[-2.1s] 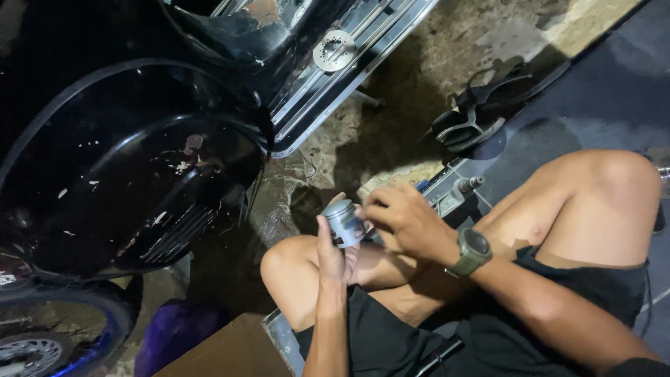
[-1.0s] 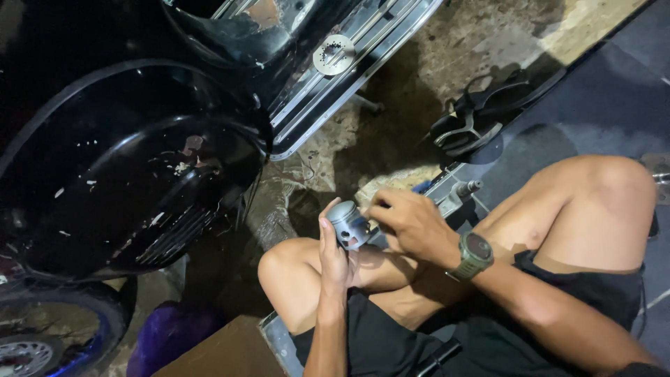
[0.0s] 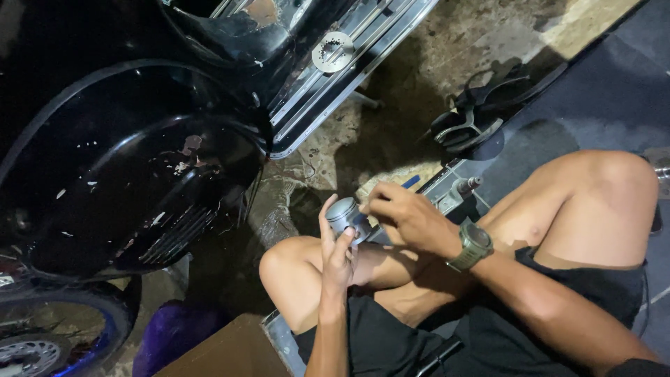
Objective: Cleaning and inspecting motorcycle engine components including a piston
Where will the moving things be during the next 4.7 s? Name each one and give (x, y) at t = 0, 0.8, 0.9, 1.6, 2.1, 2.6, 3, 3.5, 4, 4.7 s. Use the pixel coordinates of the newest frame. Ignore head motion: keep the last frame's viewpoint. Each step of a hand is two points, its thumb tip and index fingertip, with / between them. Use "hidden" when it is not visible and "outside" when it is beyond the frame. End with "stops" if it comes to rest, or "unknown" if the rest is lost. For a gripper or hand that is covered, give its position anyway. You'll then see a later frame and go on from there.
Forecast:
silver metal piston: (349, 220) (347, 215) (348, 217) (349, 214) (349, 215) (348, 216) (349, 216) (307, 222) (427, 236) (610, 240)
blue-handled cleaning brush: (387, 200) (385, 199) (391, 188) (386, 194) (390, 193) (392, 192) (388, 217) (425, 184) (484, 231) (642, 269)
left hand: (348, 230)/(330, 198) (356, 222)/(332, 194) (357, 223)/(333, 196) (352, 220)/(328, 198) (353, 219)/(327, 197) (355, 221)/(326, 196) (361, 225)/(329, 196) (312, 225)/(288, 213) (445, 266)/(383, 218) (329, 282)/(348, 216)
right hand: (380, 216)/(374, 220) (378, 216)/(375, 217) (384, 206)/(379, 207) (378, 211)/(374, 210) (382, 211)/(377, 206) (385, 208)/(380, 206) (371, 222)/(364, 221) (429, 182)/(420, 169) (425, 269)/(454, 224) (648, 273)/(614, 221)

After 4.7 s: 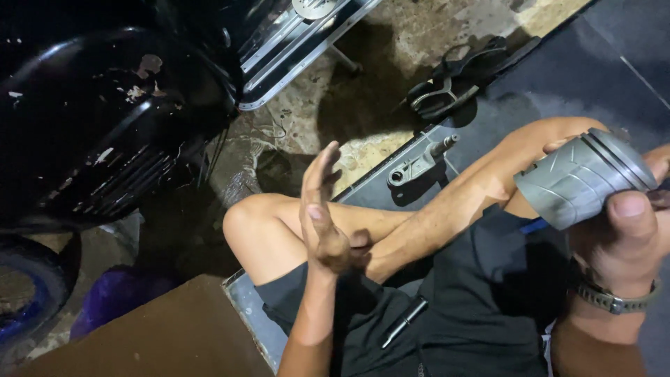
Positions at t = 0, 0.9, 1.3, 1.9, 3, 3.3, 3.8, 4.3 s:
silver metal piston: (582, 179) (543, 185) (541, 184) (558, 180) (448, 196) (376, 227) (375, 258) (393, 281)
blue-handled cleaning brush: (607, 204) (609, 204) (608, 203) (583, 213) (501, 196) (405, 221) (408, 220) (408, 230)
left hand: (311, 212)/(332, 152) (280, 214)/(292, 155) (267, 214)/(281, 165) (304, 216)/(284, 196) (328, 214)/(355, 198) (367, 228)/(379, 195) (359, 247)/(392, 227) (377, 271)/(409, 252)
right hand: (616, 202)/(584, 166) (577, 205)/(601, 183) (574, 199)/(598, 185) (597, 198)/(612, 185) (470, 200)/(497, 195) (377, 238)/(389, 206) (397, 218)/(382, 200) (391, 233)/(374, 225)

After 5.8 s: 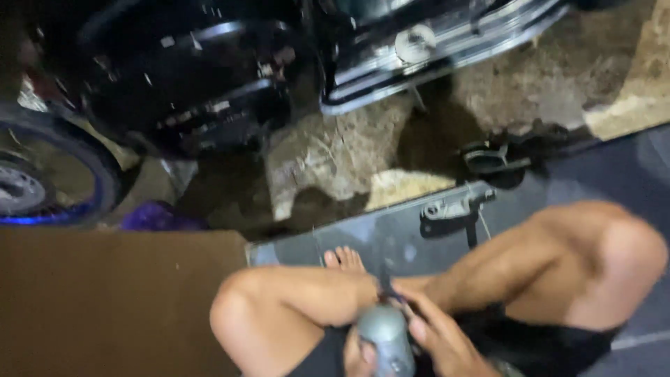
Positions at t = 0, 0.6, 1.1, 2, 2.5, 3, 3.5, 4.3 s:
silver metal piston: hidden (307, 304) (316, 275) (321, 271) (341, 276) (402, 274) (396, 228) (402, 228)
blue-handled cleaning brush: (396, 306) (320, 258) (327, 239) (328, 238) (350, 239) (427, 246) (438, 226) (432, 237)
right hand: (416, 324)/(395, 292) outside outside outside/(396, 364) (641, 363)/(593, 285) (430, 253)/(408, 242) (432, 224)/(421, 217) (421, 237)/(419, 231)

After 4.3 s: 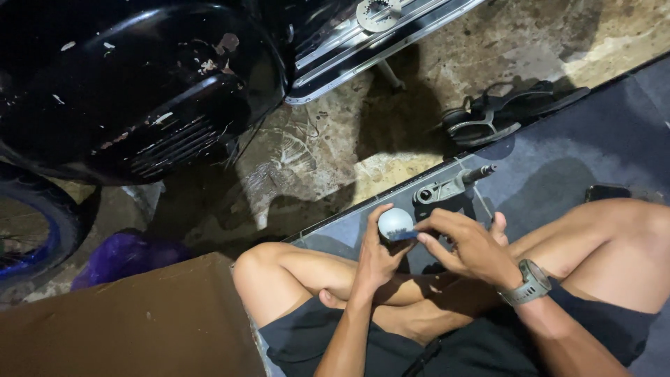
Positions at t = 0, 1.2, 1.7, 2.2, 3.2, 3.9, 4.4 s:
blue-handled cleaning brush: (431, 232) (442, 228) (445, 224) (435, 221) (441, 214) (437, 214) (448, 209)
left hand: (417, 242)/(390, 203) (417, 243)/(398, 206) (410, 241)/(393, 203) (406, 238)/(387, 203) (404, 238)/(384, 206) (402, 240)/(384, 204) (408, 237)/(384, 203)
right hand: (420, 235)/(415, 228) (429, 233)/(427, 223) (435, 228)/(438, 218) (430, 229)/(424, 217) (435, 224)/(428, 212) (427, 220)/(425, 214) (436, 213)/(436, 209)

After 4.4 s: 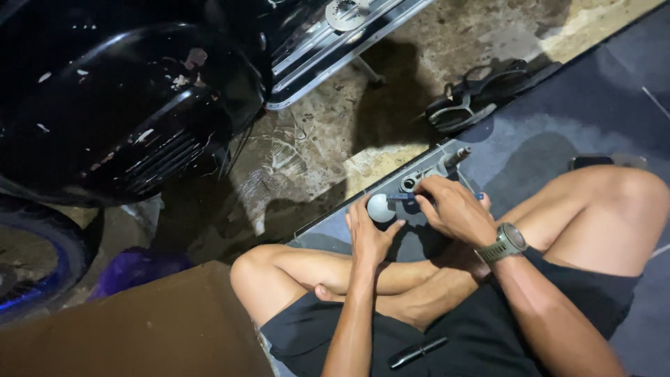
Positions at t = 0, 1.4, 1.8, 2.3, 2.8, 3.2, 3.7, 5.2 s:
blue-handled cleaning brush: (429, 196) (421, 210) (423, 205) (416, 204) (410, 206) (416, 200) (432, 199) (415, 205)
right hand: (418, 201)/(418, 197) (406, 217)/(402, 210) (410, 212)/(406, 200) (403, 212)/(403, 205) (396, 214)/(399, 206) (401, 205)/(402, 202) (415, 202)/(417, 196) (402, 199)/(403, 193)

